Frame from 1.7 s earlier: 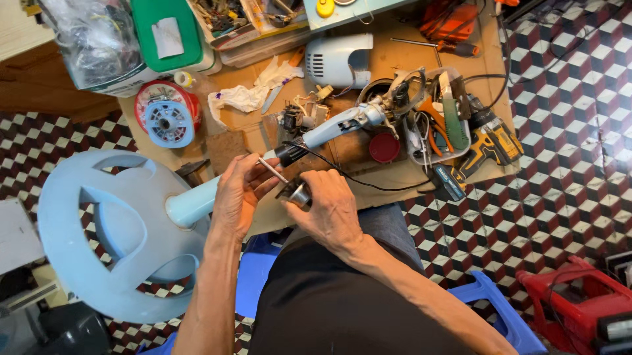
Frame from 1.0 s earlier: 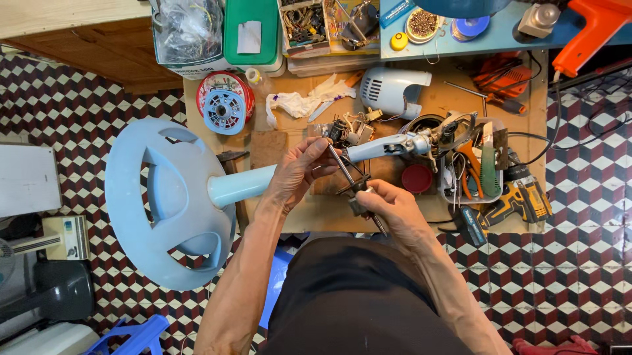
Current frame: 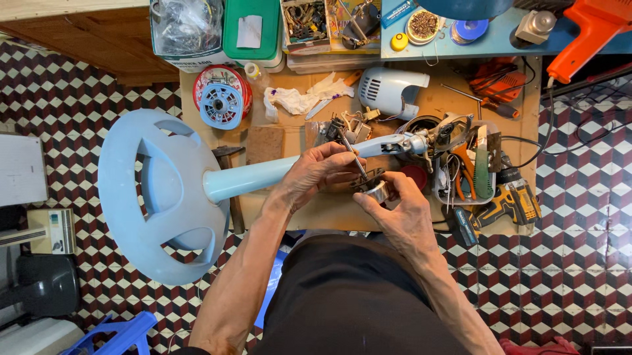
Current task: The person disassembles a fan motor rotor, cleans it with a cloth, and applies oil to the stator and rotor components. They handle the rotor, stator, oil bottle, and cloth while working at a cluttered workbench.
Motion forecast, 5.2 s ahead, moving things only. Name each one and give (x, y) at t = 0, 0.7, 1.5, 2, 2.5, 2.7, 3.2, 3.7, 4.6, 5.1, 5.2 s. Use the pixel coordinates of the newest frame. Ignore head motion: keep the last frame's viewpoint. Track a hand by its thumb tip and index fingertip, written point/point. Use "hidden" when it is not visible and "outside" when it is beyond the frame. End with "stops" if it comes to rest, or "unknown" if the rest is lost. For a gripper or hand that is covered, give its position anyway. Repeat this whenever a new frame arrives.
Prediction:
metal motor rotor with shaft: (373, 188) (379, 183) (389, 183) (394, 186) (398, 193) (402, 192) (449, 243) (474, 263) (490, 253) (492, 247) (493, 245)
left hand: (346, 155)/(352, 156) (348, 145)/(355, 146) (365, 175)/(371, 171) (377, 184)/(379, 177) (385, 189)/(385, 186) (388, 190)/(388, 187) (405, 222)/(411, 218) (398, 179)/(396, 171) (379, 176)/(380, 173) stops
right hand: (358, 199)/(379, 180) (374, 195)/(378, 183) (382, 202)/(389, 175) (385, 210)/(398, 175) (389, 212)/(403, 177) (394, 208)/(410, 176) (436, 256)/(465, 240) (458, 266)/(487, 258) (480, 265)/(503, 249) (478, 257)/(501, 241) (478, 257)/(501, 239)

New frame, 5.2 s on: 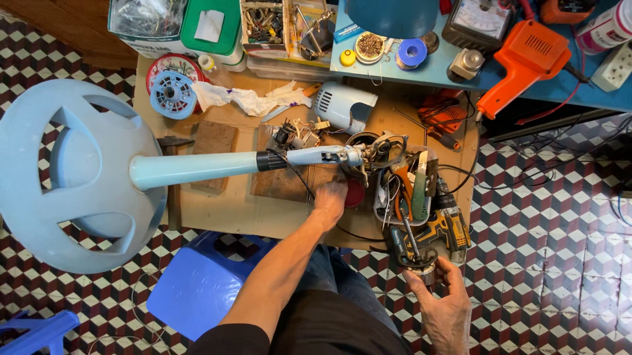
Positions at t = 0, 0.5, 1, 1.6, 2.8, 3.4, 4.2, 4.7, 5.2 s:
metal motor rotor with shaft: (423, 266) (416, 264) (418, 262) (421, 260) (421, 262) (419, 258) (416, 259) (415, 257) (414, 255)
left hand: (340, 196)/(343, 189) (347, 196)/(346, 187) (350, 191)/(347, 188) (352, 200)/(347, 192) (350, 191)/(348, 186) (344, 196)/(344, 197) (348, 190)/(348, 185) stops
right hand: (406, 275)/(432, 261) (404, 278)/(425, 263) (405, 275)/(425, 261) (408, 271)/(429, 256) (409, 272)/(427, 259) (408, 269)/(427, 256) (405, 270)/(423, 255) stops

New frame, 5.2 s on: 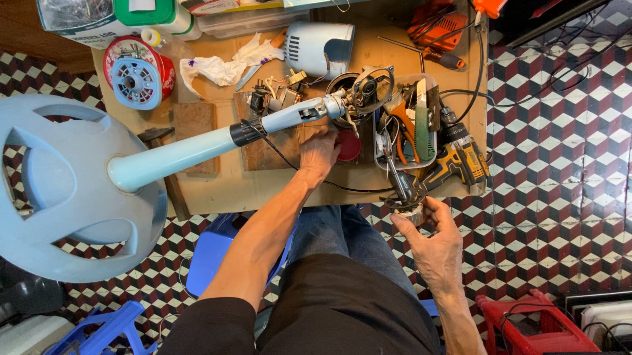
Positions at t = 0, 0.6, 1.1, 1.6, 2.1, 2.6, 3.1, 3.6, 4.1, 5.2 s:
metal motor rotor with shaft: (407, 206) (408, 205) (405, 208) (404, 208) (404, 208) (406, 208) (408, 208) (415, 209) (417, 193) (430, 163)
round red plastic lid: (348, 146) (348, 146) (348, 146) (348, 146) (348, 146) (348, 146) (348, 146) (351, 155) (364, 170) (357, 149)
left hand: (339, 146)/(335, 136) (346, 173)/(344, 146) (339, 163)/(343, 146) (335, 167)/(339, 158) (338, 167)/(338, 165) (340, 166)/(344, 145) (346, 156)/(334, 135) (344, 151)/(334, 137) (351, 158)/(355, 151) (336, 119)/(361, 124)
right hand: (395, 220)/(416, 202) (397, 219)/(416, 203) (396, 222)/(414, 204) (394, 222)/(413, 204) (395, 221)/(414, 203) (396, 222)/(414, 204) (397, 221)/(414, 206) (407, 219)/(420, 204) (420, 199)/(420, 190) (432, 170)/(431, 166)

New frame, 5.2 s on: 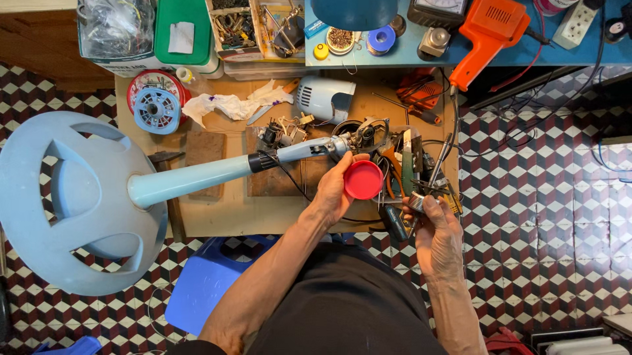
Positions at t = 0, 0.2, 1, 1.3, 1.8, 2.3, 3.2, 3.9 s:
metal motor rotor with shaft: (425, 194) (424, 196) (424, 197) (375, 193) (337, 189) (333, 190) stops
round red plastic lid: (363, 179) (364, 179) (338, 188) stops
left hand: (345, 154)/(365, 159) (339, 154)/(365, 153) (321, 170)/(331, 164) (289, 133)/(327, 129) (263, 120)/(313, 112) (250, 119)/(308, 108) (268, 135)/(255, 97) (284, 133)/(289, 125)
right hand: (427, 200)/(425, 197) (431, 199)/(428, 194) (429, 198)/(430, 192) (377, 205)/(376, 191) (335, 201)/(342, 187) (330, 204)/(336, 192) (321, 207)/(324, 185) (317, 202)/(330, 174)

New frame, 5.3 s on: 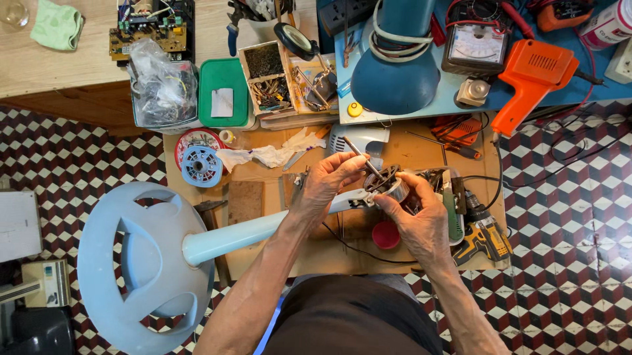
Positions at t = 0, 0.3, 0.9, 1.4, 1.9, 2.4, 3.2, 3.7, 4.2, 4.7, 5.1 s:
metal motor rotor with shaft: (388, 184) (389, 174) (384, 174) (386, 175) (402, 192) (418, 210) (411, 234) (374, 193) (376, 209) (373, 207) (372, 206)
stained white cloth: (273, 154) (273, 154) (273, 154) (273, 154) (273, 154) (273, 154) (265, 155) (330, 161) (346, 212) (350, 202) (349, 196)
left hand: (357, 161)/(367, 158) (372, 172)/(380, 165) (369, 177)/(371, 171) (359, 161)/(366, 159) (373, 168)/(380, 171) (289, 143)/(298, 138) (292, 150)/(299, 140) (319, 168)/(323, 163) (349, 203)/(361, 194) (355, 189)/(359, 196) (354, 202)/(358, 193)
right hand: (379, 201)/(397, 178) (379, 191)/(395, 164) (374, 193)/(392, 163) (377, 193)/(395, 163) (407, 208)/(414, 186) (435, 221)/(427, 205) (427, 238)/(418, 226) (389, 203)/(384, 190) (395, 203)/(373, 212) (387, 210)/(377, 206) (369, 227)/(383, 198)

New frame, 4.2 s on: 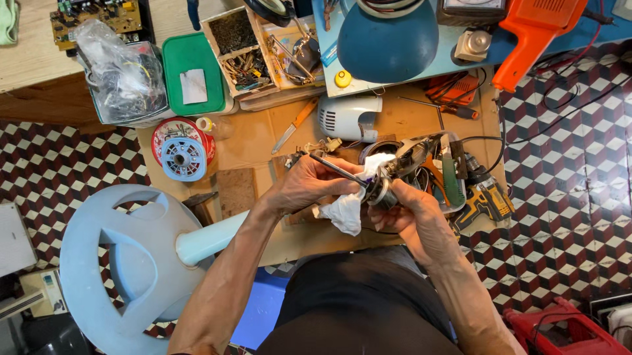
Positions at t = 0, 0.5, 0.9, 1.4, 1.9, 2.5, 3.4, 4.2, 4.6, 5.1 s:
metal motor rotor with shaft: (381, 191) (377, 190) (377, 189) (377, 218) (352, 219) (364, 206) (407, 207) (418, 178) (349, 198) (160, 120)
stained white cloth: (352, 200) (355, 190) (354, 184) (362, 191) (346, 165) (324, 192) (257, 139) (254, 151) stops
left hand: (352, 188)/(362, 175) (358, 172)/(362, 178) (358, 188)/(361, 176) (354, 220)/(361, 187) (332, 220)/(336, 191) (307, 181)/(309, 147) (246, 108)/(248, 102) (362, 210)/(358, 186) (358, 215)/(357, 204) (184, 128)/(165, 125)
right hand: (403, 184)/(378, 195) (393, 191)/(380, 186) (377, 213)/(388, 179) (397, 202)/(370, 224) (350, 243)/(364, 210) (384, 209)/(371, 200) (428, 218)/(413, 204) (430, 188)/(428, 178) (356, 213)/(369, 194) (300, 223)/(305, 186)

